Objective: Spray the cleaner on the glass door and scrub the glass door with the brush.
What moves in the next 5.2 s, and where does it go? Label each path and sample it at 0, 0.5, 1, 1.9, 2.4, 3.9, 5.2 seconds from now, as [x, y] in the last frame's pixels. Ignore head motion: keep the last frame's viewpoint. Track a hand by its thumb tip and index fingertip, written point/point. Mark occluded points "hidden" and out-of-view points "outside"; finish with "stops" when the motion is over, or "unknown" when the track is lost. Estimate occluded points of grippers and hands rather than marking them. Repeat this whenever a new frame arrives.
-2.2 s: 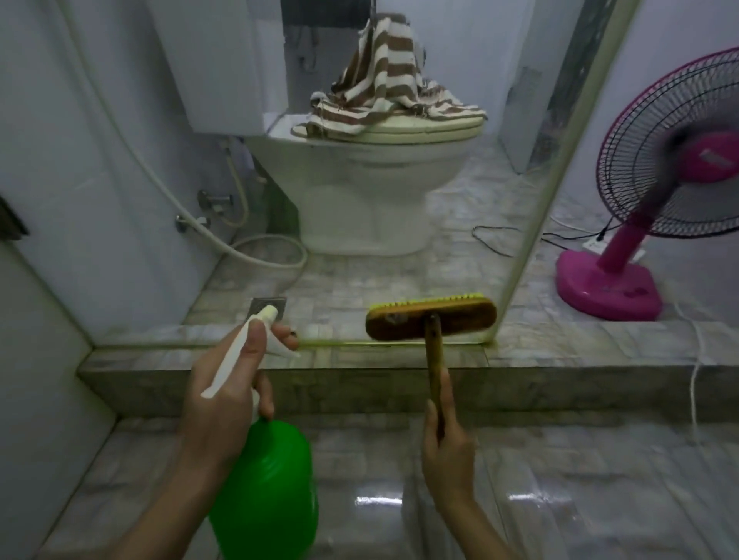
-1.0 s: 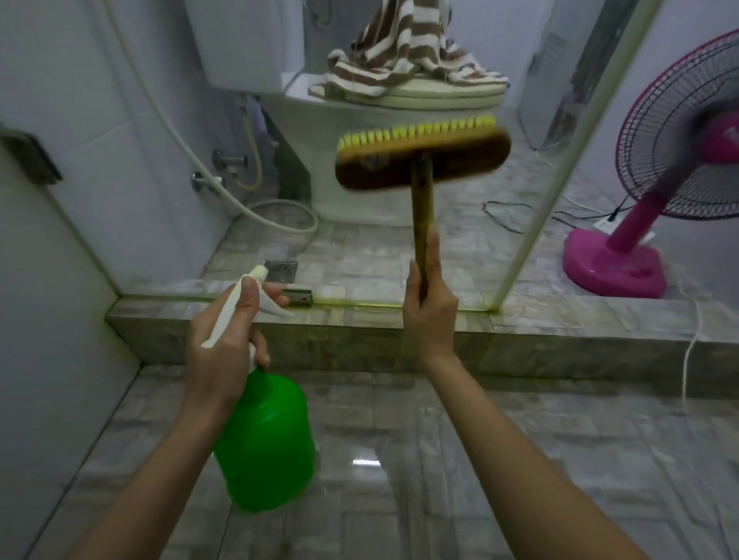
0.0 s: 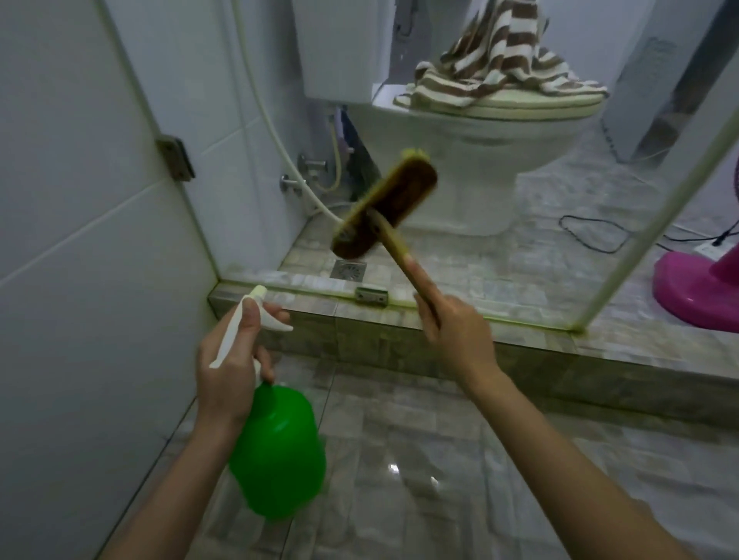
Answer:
green spray bottle: [275, 425] [219, 436] [183, 447] [166, 455] [221, 447] [332, 435] [334, 432]
wooden scrub brush with yellow bristles: [379, 219] [311, 246] [279, 256] [194, 172] [282, 127] [503, 176] [470, 326]
left hand: [247, 295]/[285, 304] [176, 313]/[214, 312] [127, 323]/[165, 314] [104, 322]/[149, 314] [176, 316]/[218, 315] [317, 311]/[347, 323] [318, 311]/[344, 328]
right hand: [418, 297]/[416, 254] [366, 302]/[340, 260] [344, 305]/[310, 266] [253, 234]/[229, 190] [332, 214]/[323, 169] [494, 272]/[519, 235] [468, 389]/[484, 354]

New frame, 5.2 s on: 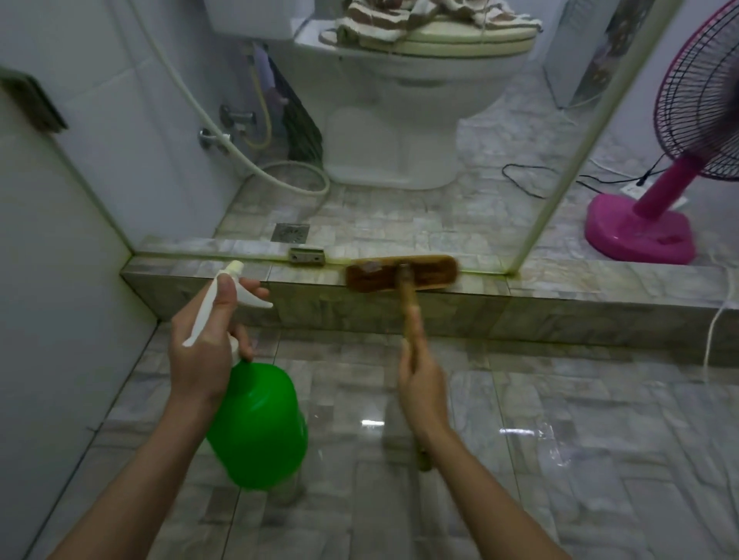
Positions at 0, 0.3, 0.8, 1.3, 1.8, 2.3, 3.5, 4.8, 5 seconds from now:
green spray bottle: [254, 400] [241, 413] [216, 422] [225, 414] [225, 411] [213, 418] [222, 406] [245, 413] [260, 401]
wooden scrub brush with yellow bristles: [404, 278] [369, 276] [433, 281] [376, 273] [451, 279] [468, 282] [482, 280] [471, 172] [486, 179]
left hand: [220, 273]/[260, 290] [213, 278]/[250, 285] [183, 284]/[221, 287] [193, 280]/[231, 282] [189, 283]/[226, 284] [173, 283]/[212, 284] [182, 278]/[218, 274] [220, 281]/[257, 284] [231, 278]/[268, 278]
right hand: [405, 341]/[419, 304] [365, 337]/[378, 299] [416, 338]/[436, 307] [368, 270]/[393, 239] [443, 282]/[480, 259] [455, 281]/[491, 272] [466, 267]/[470, 296] [447, 172]/[445, 209] [464, 179]/[459, 217]

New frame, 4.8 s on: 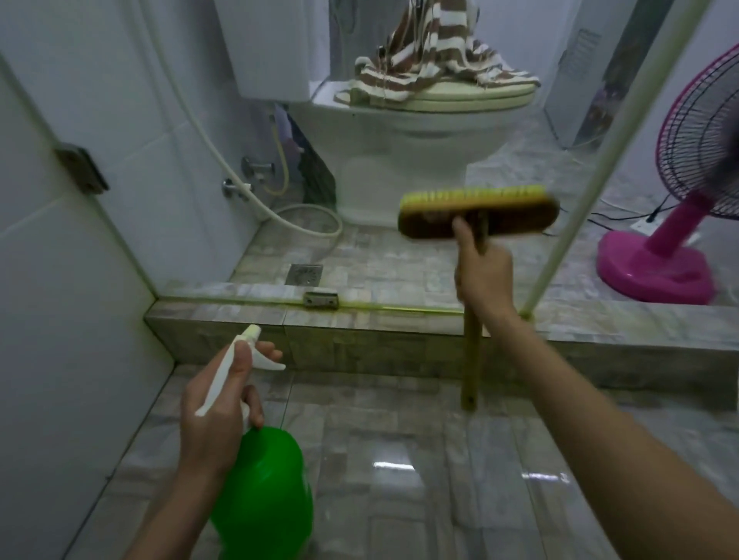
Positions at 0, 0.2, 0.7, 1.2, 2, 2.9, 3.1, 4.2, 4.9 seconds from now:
green spray bottle: [262, 469] [277, 456] [276, 467] [261, 464] [184, 484] [111, 508] [98, 510] [64, 523] [106, 524]
wooden scrub brush with yellow bristles: [479, 224] [494, 229] [518, 241] [375, 317] [294, 301] [256, 279] [251, 279] [169, 277] [198, 279]
left hand: [242, 334]/[277, 337] [252, 330]/[287, 330] [258, 339]/[290, 333] [237, 336]/[262, 324] [153, 352]/[187, 344] [70, 381]/[110, 367] [60, 384]/[96, 370] [11, 402]/[54, 380] [68, 391]/[112, 381]
right hand: [457, 224]/[456, 258] [473, 230]/[469, 265] [501, 237]/[496, 274] [360, 309]/[359, 339] [297, 321]/[297, 329] [261, 302]/[278, 311] [249, 299]/[257, 295] [171, 290]/[165, 275] [204, 298]/[229, 305]

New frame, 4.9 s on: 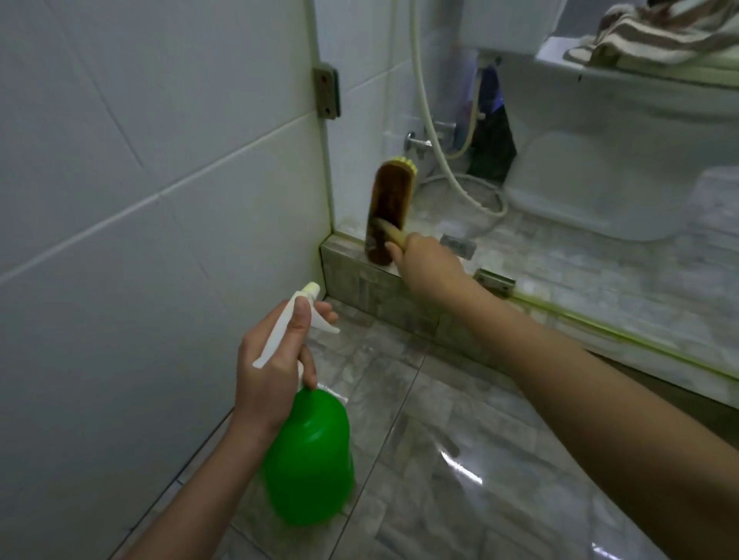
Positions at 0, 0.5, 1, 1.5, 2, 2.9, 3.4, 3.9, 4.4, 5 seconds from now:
green spray bottle: [308, 428] [339, 427] [403, 430] [446, 429] [451, 435] [485, 448] [501, 435] [562, 328] hidden hidden
wooden scrub brush with yellow bristles: [388, 224] [504, 262] [555, 283] [611, 304] outside outside outside outside outside hidden
left hand: [299, 295]/[333, 299] [347, 294]/[372, 304] [414, 298]/[439, 316] [456, 296]/[493, 309] [463, 292]/[481, 315] [495, 295]/[510, 312] [508, 303]/[512, 303] [565, 127]/[604, 154] unknown
right hand: [390, 244]/[405, 258] [504, 289]/[519, 309] [552, 316]/[557, 332] [604, 339]/[608, 353] [725, 312]/[690, 350] outside outside outside outside unknown

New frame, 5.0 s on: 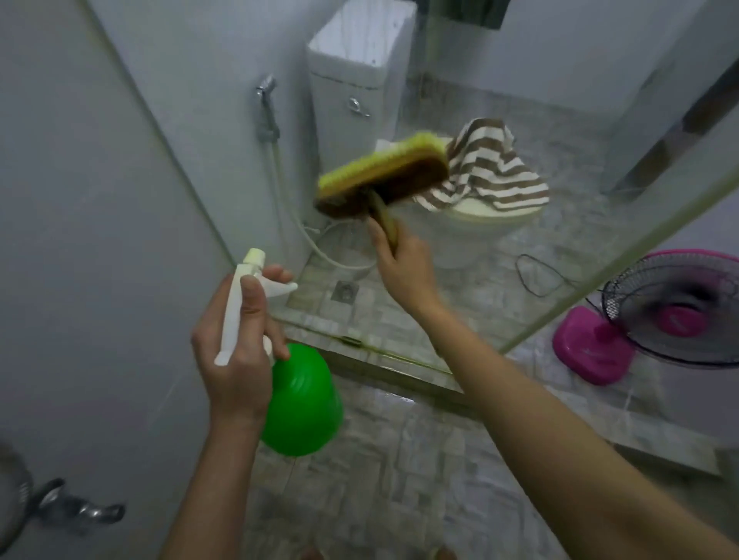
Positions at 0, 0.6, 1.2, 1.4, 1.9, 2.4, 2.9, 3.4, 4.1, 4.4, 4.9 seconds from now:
green spray bottle: [291, 376] [105, 372] outside outside hidden hidden hidden hidden hidden hidden hidden
wooden scrub brush with yellow bristles: [378, 193] [397, 257] [356, 198] outside outside outside hidden outside hidden hidden hidden
left hand: [240, 272]/[285, 266] outside/[104, 191] outside unknown
right hand: [372, 226]/[375, 240] [394, 281]/[408, 293] [347, 223]/[359, 240] outside/[213, 46] outside outside unknown

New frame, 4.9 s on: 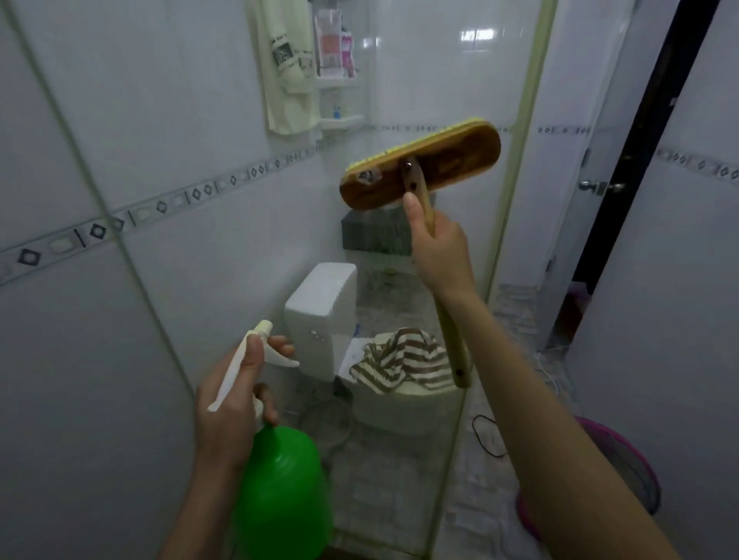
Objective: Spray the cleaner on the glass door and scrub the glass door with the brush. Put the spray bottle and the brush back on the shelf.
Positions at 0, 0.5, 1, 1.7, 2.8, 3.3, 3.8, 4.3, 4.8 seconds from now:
green spray bottle: [279, 466] [183, 443] [129, 395] [224, 450] hidden hidden hidden hidden hidden
wooden scrub brush with yellow bristles: [417, 172] [290, 198] [250, 200] [369, 326] hidden hidden hidden hidden hidden
left hand: [255, 330]/[284, 334] [133, 317]/[181, 316] [93, 291]/[143, 291] [182, 347]/[211, 341] unknown
right hand: [409, 201]/[407, 239] [286, 222]/[297, 258] [247, 224]/[256, 258] [360, 344]/[360, 365] unknown

